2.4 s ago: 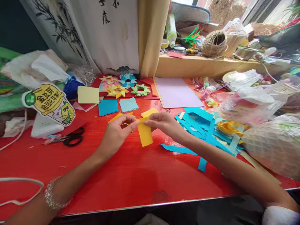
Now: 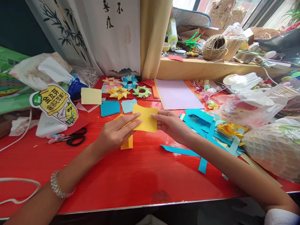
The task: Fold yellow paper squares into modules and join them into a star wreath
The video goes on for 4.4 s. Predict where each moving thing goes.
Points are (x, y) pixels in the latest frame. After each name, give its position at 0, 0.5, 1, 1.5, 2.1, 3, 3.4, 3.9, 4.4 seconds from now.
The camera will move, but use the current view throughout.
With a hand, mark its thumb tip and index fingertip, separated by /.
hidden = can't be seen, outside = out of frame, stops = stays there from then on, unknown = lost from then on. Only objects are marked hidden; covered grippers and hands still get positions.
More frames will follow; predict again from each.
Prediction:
golden yellow paper square: (145, 119) (142, 116) (142, 118) (142, 119) (142, 120) (138, 138) (139, 141) (103, 111) (134, 135)
left hand: (133, 128)/(143, 123) (136, 119)/(134, 118) (138, 119)/(134, 111) (137, 121)/(136, 114) (138, 121)/(137, 117) (144, 126)/(140, 128) (144, 126)/(141, 130) (104, 96)/(105, 100) (139, 119)/(137, 123)
right hand: (151, 111)/(143, 114) (149, 117)/(140, 114) (147, 121)/(143, 118) (146, 121)/(147, 123) (148, 120)/(149, 124) (141, 129)/(146, 133) (141, 131)/(145, 137) (141, 140)/(142, 144) (139, 130)/(138, 139)

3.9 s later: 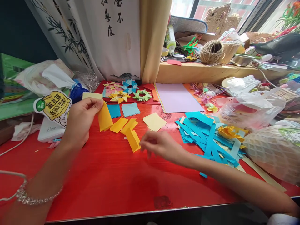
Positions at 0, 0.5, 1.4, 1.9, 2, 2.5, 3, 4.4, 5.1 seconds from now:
golden yellow paper square: (105, 116) (135, 139) (116, 131) (116, 140) (116, 140) (116, 140) hidden hidden hidden
pale yellow paper square: (154, 122) (154, 122) (154, 122) (151, 118) (151, 118) (153, 116) (150, 113) (146, 121) (146, 123)
left hand: (106, 101)/(106, 105) (140, 124)/(138, 127) (119, 117)/(119, 119) (127, 116)/(124, 112) (128, 118)/(124, 113) (132, 120)/(129, 117) (128, 124)/(142, 117) (139, 125)/(135, 118) (141, 127)/(137, 121)
right hand: (142, 144)/(143, 148) (140, 134)/(139, 143) (150, 127)/(151, 115) (156, 122)/(154, 122) (154, 124)/(154, 119) (157, 125)/(158, 129) (158, 117)/(148, 107) (151, 123)/(150, 125) (150, 123)/(149, 125)

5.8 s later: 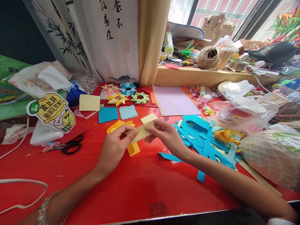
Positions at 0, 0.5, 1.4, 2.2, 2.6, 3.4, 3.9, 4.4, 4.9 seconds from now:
pale yellow paper square: (141, 133) (136, 145) (133, 148) (149, 140) (146, 143) stops
pale yellow paper square: (149, 119) (149, 119) (149, 119) (149, 119) (150, 123) (149, 127) stops
left hand: (138, 131)/(138, 134) (142, 133)/(139, 136) (134, 129)/(132, 135) (128, 121)/(129, 123) (132, 124)/(133, 127) (136, 128)/(137, 132) (136, 131)/(137, 131) (138, 133)/(138, 133) (138, 135)/(140, 130)
right hand: (146, 129)/(145, 131) (141, 137)/(144, 143) (133, 156)/(146, 162) (154, 141)/(166, 146) (151, 128)/(150, 120) (155, 125)/(152, 117) (147, 131)/(144, 121) (151, 128)/(146, 125) (147, 133)/(148, 116)

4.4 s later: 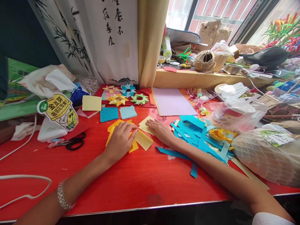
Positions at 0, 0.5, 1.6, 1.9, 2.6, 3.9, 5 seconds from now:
pale yellow paper square: (147, 124) (147, 125) (144, 134) (146, 134) (139, 127) (139, 131) (140, 140)
left hand: (136, 131)/(137, 131) (136, 133)/(138, 128) (130, 138)/(141, 136) (137, 142)/(143, 141) (138, 131)/(132, 120) (138, 132)/(137, 133) (137, 129)/(137, 133)
right hand: (149, 127)/(144, 124) (145, 132)/(146, 116) (147, 122)/(143, 115) (149, 124)/(146, 111) (144, 126)/(143, 128) (142, 127)/(143, 131) (141, 129)/(143, 137)

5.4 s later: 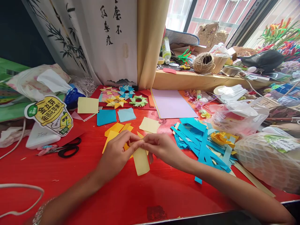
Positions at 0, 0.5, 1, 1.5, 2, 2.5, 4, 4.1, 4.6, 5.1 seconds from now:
pale yellow paper square: (141, 159) (129, 148) (111, 133) (111, 133) (111, 133) (111, 133) (111, 133) (111, 133) (111, 133) hidden
pale yellow paper square: (150, 125) (150, 125) (147, 125) (148, 122) (136, 132) (140, 130) (135, 141) (135, 145) (134, 157) (107, 128)
left hand: (142, 141)/(139, 144) (123, 126)/(123, 133) (104, 110)/(105, 108) (117, 117)/(116, 115) (125, 140)/(138, 135) (134, 137)/(136, 138) (137, 135)/(135, 140) (139, 136)/(137, 139) (141, 140)/(139, 141) (105, 113)/(107, 114)
right hand: (139, 143)/(140, 150) (132, 169)/(139, 180) (149, 131)/(150, 120) (157, 124)/(151, 122) (153, 119)/(141, 120) (148, 128)/(149, 126) (141, 134)/(141, 139) (140, 137)/(141, 143) (138, 144)/(143, 152) (134, 173)/(135, 179)

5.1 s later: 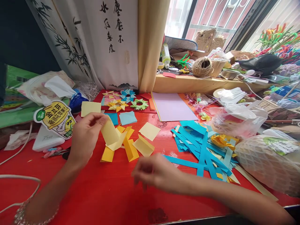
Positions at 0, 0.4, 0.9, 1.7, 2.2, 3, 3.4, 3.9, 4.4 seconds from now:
pale yellow paper square: (110, 131) (117, 141) hidden hidden hidden hidden hidden hidden hidden
pale yellow paper square: (149, 131) (147, 129) (139, 138) (138, 135) (139, 136) (140, 137) (140, 146) (137, 151) (138, 151)
left hand: (108, 116)/(109, 118) (107, 115)/(107, 112) (130, 141)/(141, 138) (137, 140)/(137, 141) (137, 137)/(134, 128) (138, 138)/(137, 133) (142, 141)/(141, 144) (140, 138)/(139, 141) (140, 138)/(141, 139)
right hand: (135, 174)/(136, 181) (152, 134)/(150, 124) (144, 139)/(138, 126) (150, 130)/(141, 125) (146, 135)/(145, 136) (147, 134)/(146, 139) (144, 137)/(144, 144) (141, 142)/(143, 148) (143, 139)/(141, 147)

